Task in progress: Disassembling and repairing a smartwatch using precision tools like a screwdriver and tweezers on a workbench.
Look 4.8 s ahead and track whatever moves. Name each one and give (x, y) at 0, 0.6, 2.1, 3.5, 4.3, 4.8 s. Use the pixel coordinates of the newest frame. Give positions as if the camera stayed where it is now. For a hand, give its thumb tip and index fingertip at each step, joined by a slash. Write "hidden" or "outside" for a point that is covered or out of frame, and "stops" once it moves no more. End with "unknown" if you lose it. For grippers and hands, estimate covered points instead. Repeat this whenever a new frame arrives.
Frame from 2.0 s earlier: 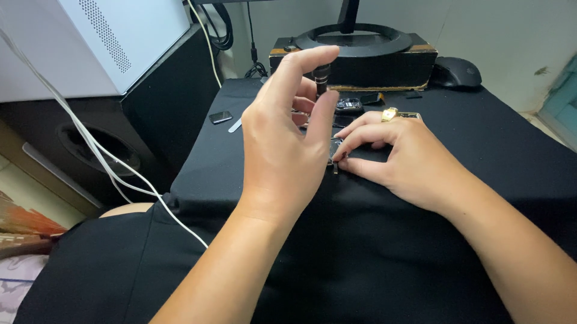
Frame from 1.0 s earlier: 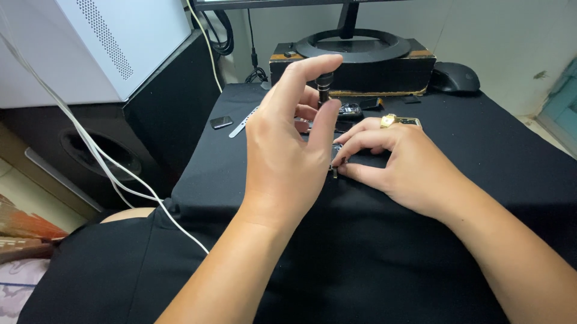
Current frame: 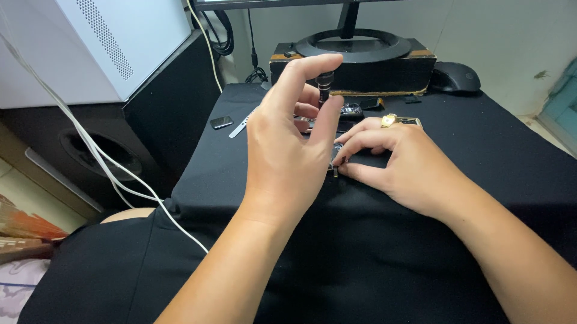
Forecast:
black precision screwdriver: (323, 101) (323, 99) (325, 100) (326, 100) (322, 107) (285, 95)
left hand: (335, 103)/(339, 65) (329, 102)/(338, 63) (328, 104)/(340, 64) (318, 106)/(340, 62) (326, 117)/(331, 58) (295, 91)/(258, 39)

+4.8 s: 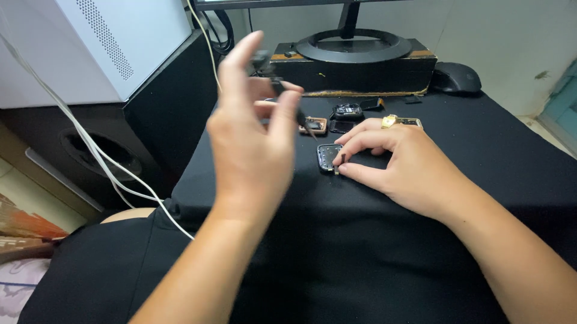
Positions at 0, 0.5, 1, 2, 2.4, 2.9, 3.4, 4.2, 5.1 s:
black precision screwdriver: (285, 95) (232, 115) (220, 119) (305, 113) (309, 117) (308, 117) stops
left hand: (295, 91)/(258, 39) (237, 108)/(204, 81) (217, 119)/(188, 84) (300, 104)/(277, 74) (304, 108)/(283, 78) (304, 108)/(283, 78) (304, 109)/(283, 79) (300, 109)/(280, 78) (299, 109)/(278, 80)
right hand: (340, 170)/(335, 166) (339, 170)/(336, 169) (342, 165)/(335, 159) (345, 158)/(342, 146) (347, 154)/(347, 154) stops

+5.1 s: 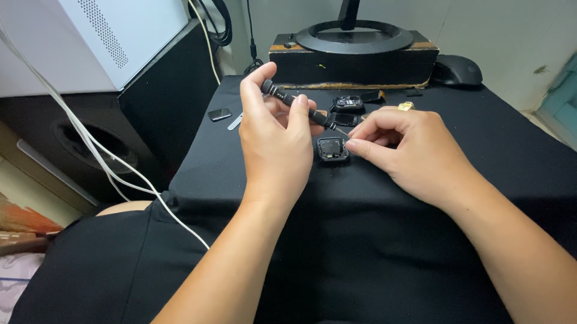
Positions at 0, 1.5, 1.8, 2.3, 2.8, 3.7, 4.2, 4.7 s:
black precision screwdriver: (306, 111) (305, 110) (309, 110) (309, 111) (304, 110) (304, 111) (300, 107) (299, 99)
tiny screw: (351, 139) (349, 137) (351, 137) (360, 138) (355, 136) (355, 139) (352, 134) (324, 145)
left hand: (300, 100)/(278, 70) (301, 100)/(279, 70) (306, 101)/(285, 71) (304, 102)/(280, 69) (295, 97)/(273, 71) (297, 98)/(275, 71) (291, 92)/(265, 66) (306, 92)/(279, 43)
right hand: (349, 147)/(351, 150) (348, 146)/(349, 149) (347, 146)/(351, 152) (355, 148)/(345, 129) (360, 163)/(343, 114) (344, 165)/(337, 121) (339, 166)/(329, 117) (337, 169)/(326, 126)

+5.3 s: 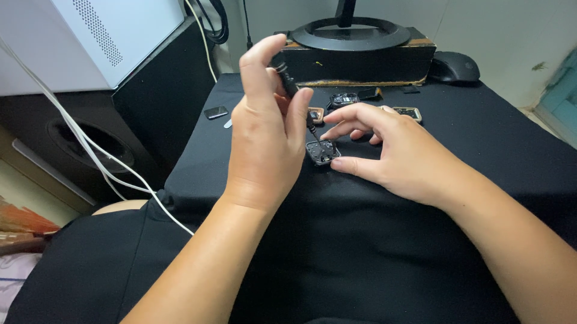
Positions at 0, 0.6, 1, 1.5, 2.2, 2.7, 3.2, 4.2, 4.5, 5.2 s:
black precision screwdriver: (298, 100) (305, 97) (308, 112) (308, 111) (309, 112) (312, 92) (329, 92) (307, 78) (306, 84) (304, 98)
open dark smartwatch case: (323, 152) (325, 153) (328, 153) stops
left hand: (302, 93)/(280, 42) (327, 134)/(324, 135) (327, 152)/(323, 149) (325, 149)/(321, 150) (322, 144)/(315, 137) (352, 118)/(340, 133) (350, 124)/(343, 138) (317, 108)/(337, 105) (295, 114)/(324, 103) (309, 88)/(261, 48)
right hand: (334, 167)/(324, 124) (335, 167)/(325, 129) (334, 165)/(325, 130) (335, 166)/(327, 132) (336, 166)/(319, 132) (347, 142)/(344, 130) (356, 137)/(362, 137) (358, 124)/(352, 131) (360, 122)/(354, 133) (351, 133)/(355, 138)

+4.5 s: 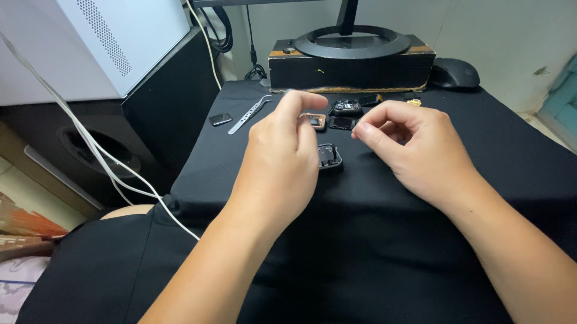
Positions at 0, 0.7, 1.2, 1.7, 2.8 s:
black precision screwdriver: (308, 93) (306, 106) (305, 112) stops
left hand: (298, 121)/(325, 110) (310, 96)/(265, 59) (307, 102)/(271, 67) stops
right hand: (361, 128)/(355, 139) (352, 140)/(356, 144) stops

